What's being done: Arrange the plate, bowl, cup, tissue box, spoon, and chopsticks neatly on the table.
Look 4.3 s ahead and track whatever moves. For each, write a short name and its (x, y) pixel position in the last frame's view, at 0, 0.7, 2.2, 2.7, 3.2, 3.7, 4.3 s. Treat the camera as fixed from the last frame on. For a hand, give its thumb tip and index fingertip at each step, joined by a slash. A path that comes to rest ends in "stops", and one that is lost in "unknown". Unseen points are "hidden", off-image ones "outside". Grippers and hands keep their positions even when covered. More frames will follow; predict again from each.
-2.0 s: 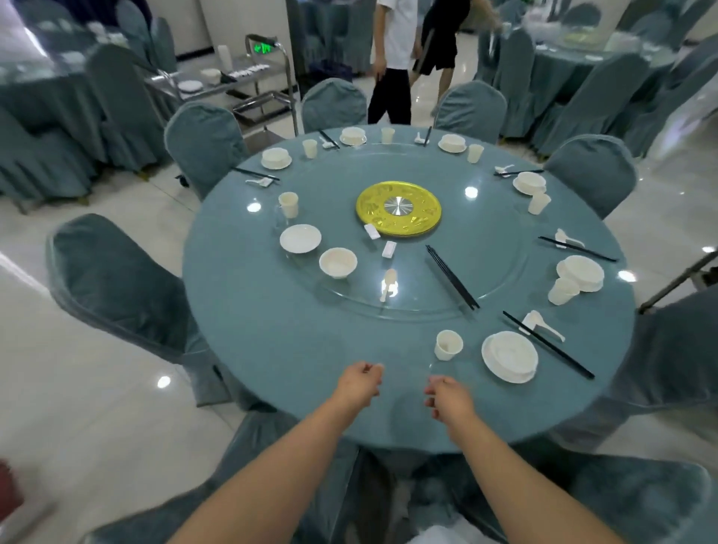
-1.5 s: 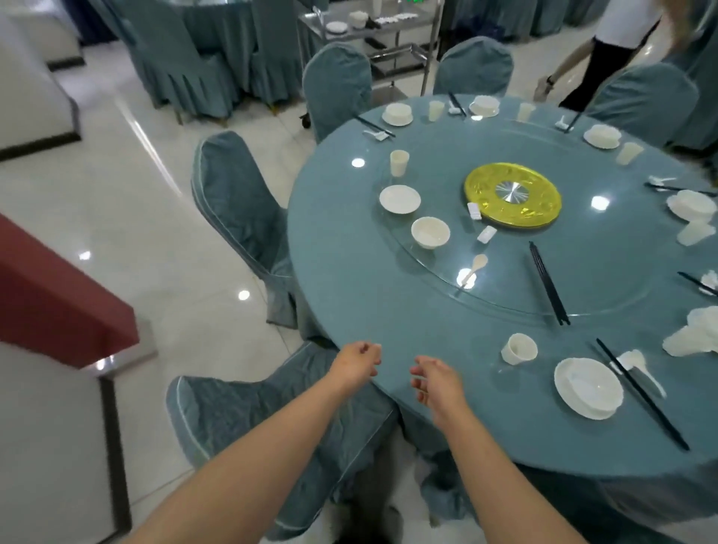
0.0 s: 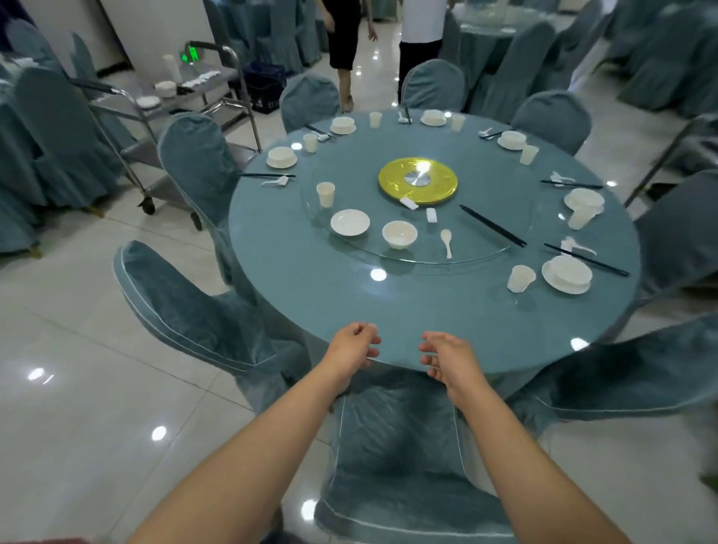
left hand: (372, 324)/(378, 331) (269, 285)/(271, 292) (341, 202)/(344, 206) (336, 203)/(336, 208) (336, 210)/(334, 212) stops
right hand: (429, 338)/(421, 337) (317, 308)/(313, 308) (379, 227)/(375, 227) (369, 218)/(365, 218) (359, 224)/(357, 223) stops

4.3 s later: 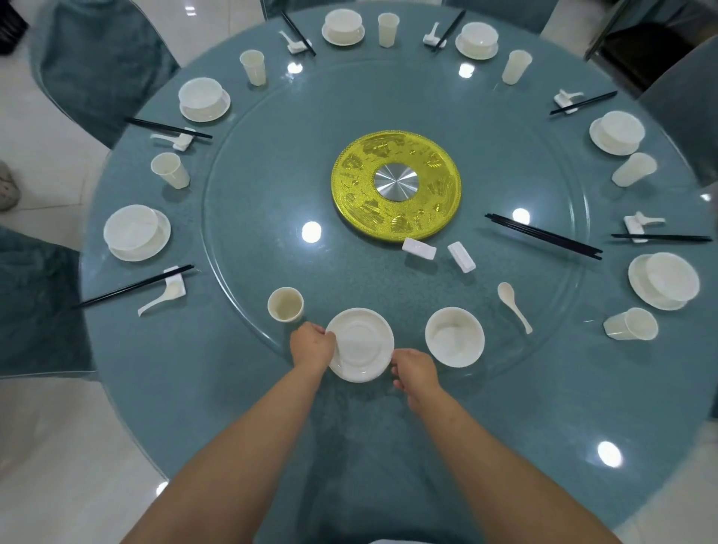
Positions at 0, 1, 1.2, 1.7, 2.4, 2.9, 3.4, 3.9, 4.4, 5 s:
white plate: (360, 344) (447, 413) (491, 433) (545, 442) (546, 437) (555, 444) stops
left hand: (327, 337)/(327, 338) (408, 391)/(412, 405) (447, 413)/(449, 432) (506, 426)/(510, 424) (499, 419)/(508, 404) (452, 381)/(451, 402) (434, 334)/(433, 331) (434, 333)/(433, 342) (428, 336)/(431, 340) (428, 342)/(431, 352)
right hand: (395, 365)/(391, 360) (484, 430)/(479, 430) (523, 451)/(517, 450) (575, 463)/(564, 453) (570, 459)/(568, 467) (549, 416)/(539, 425) (484, 355)/(480, 353) (482, 351)/(480, 360) (483, 349)/(480, 360) (484, 352)/(485, 370)

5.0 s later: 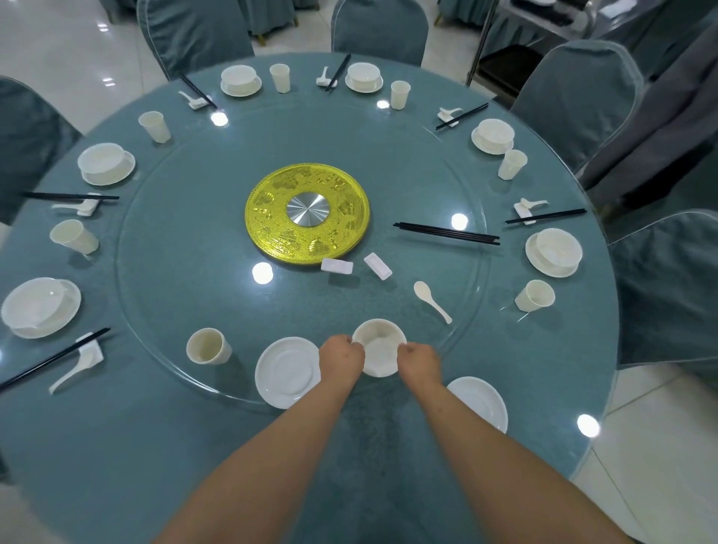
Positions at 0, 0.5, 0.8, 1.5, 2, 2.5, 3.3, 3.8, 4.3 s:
white bowl: (379, 347) (377, 346) (380, 342) (486, 389) (480, 410) stops
left hand: (351, 351)/(355, 360) (349, 345)/(351, 341) (351, 337)/(353, 339) (457, 379)/(463, 381) (454, 398)/(459, 405) (451, 396)/(457, 398) (439, 411)/(447, 423) (355, 380)/(366, 381) (200, 354)/(206, 348)
right hand: (405, 349)/(406, 365) (406, 348)/(401, 363) (410, 339)/(406, 345) (520, 404)/(508, 403) (514, 425)/(500, 423) (510, 427)/(496, 417) (523, 427)/(508, 421) (431, 383)/(417, 382) (278, 359)/(266, 362)

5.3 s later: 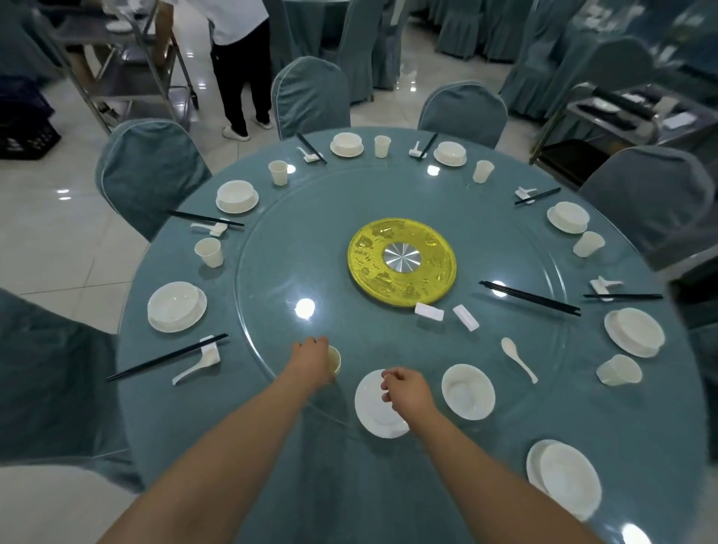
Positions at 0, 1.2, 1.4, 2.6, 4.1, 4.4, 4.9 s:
white cup: (330, 359) (497, 438) (499, 460) (480, 486) stops
left hand: (337, 373)/(325, 345) (516, 463)/(488, 414) (518, 486)/(493, 439) (481, 477)/(459, 442) (367, 442)/(359, 412) (349, 437)/(339, 406) (339, 413)/(338, 404)
right hand: (393, 380)/(380, 379) (522, 442)/(511, 447) (527, 464)/(515, 470) (516, 464)/(508, 474) (488, 431)/(473, 426) (483, 430)/(471, 431) (470, 419)/(461, 422)

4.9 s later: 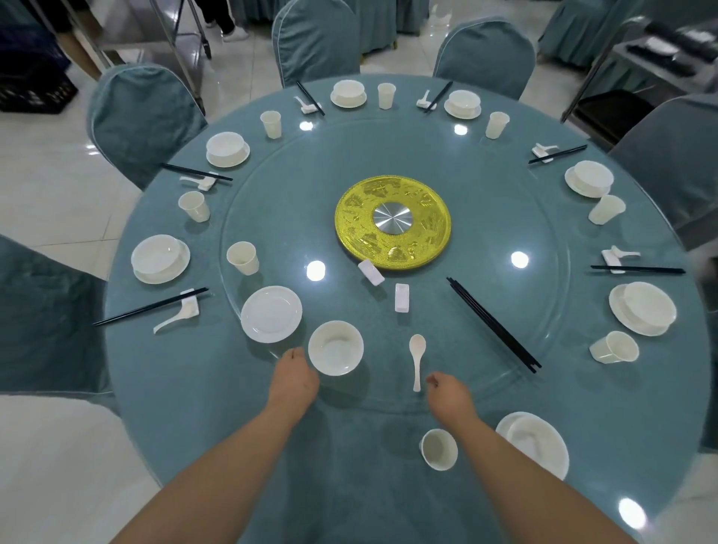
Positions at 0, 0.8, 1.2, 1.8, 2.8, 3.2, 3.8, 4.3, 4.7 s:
small white chopstick rest: (402, 297) (396, 291) (405, 292) (443, 329) (598, 429) (583, 413) (585, 407) stops
pair of black chopsticks: (495, 324) (495, 324) (495, 324) (495, 324) (495, 324) (495, 324) (495, 324) (495, 324) (459, 334)
left hand: (303, 370)/(304, 362) (402, 303)/(380, 295) (404, 303)/(389, 296) (442, 337)/(427, 344) (521, 367)/(521, 348) (508, 367)/(521, 346) (507, 367)/(517, 348) (444, 349)/(441, 358) (410, 373)/(418, 350)
right hand: (436, 385)/(427, 388) (437, 356)/(434, 329) (440, 355)/(437, 330) (443, 338)/(431, 340) (605, 443)/(603, 448) (592, 422)/(589, 426) (596, 407)/(590, 424) (500, 370)/(503, 384) (465, 368)/(469, 376)

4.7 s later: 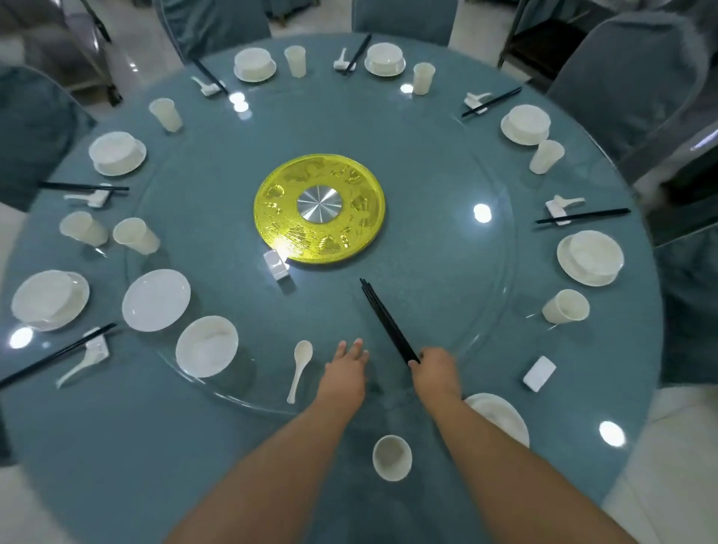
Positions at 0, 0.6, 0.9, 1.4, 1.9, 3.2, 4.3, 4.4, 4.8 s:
pair of black chopsticks: (395, 330) (386, 324) (390, 327) (425, 346) (532, 379) (573, 416) (576, 428) stops
left hand: (355, 377)/(363, 348) (348, 378)/(361, 348) (343, 379)/(362, 347) (419, 330)/(422, 346) (520, 369)/(522, 378) (498, 364)/(496, 375) (306, 375)/(302, 381) (299, 380)/(292, 384) (286, 393)/(286, 394)
right hand: (412, 361)/(417, 368) (402, 359)/(409, 359) (404, 358)/(411, 362) (436, 380)/(441, 388) (537, 412)/(536, 424) (596, 437)/(584, 429) (455, 396)/(455, 398) (440, 397)/(442, 398) (427, 400)/(434, 404)

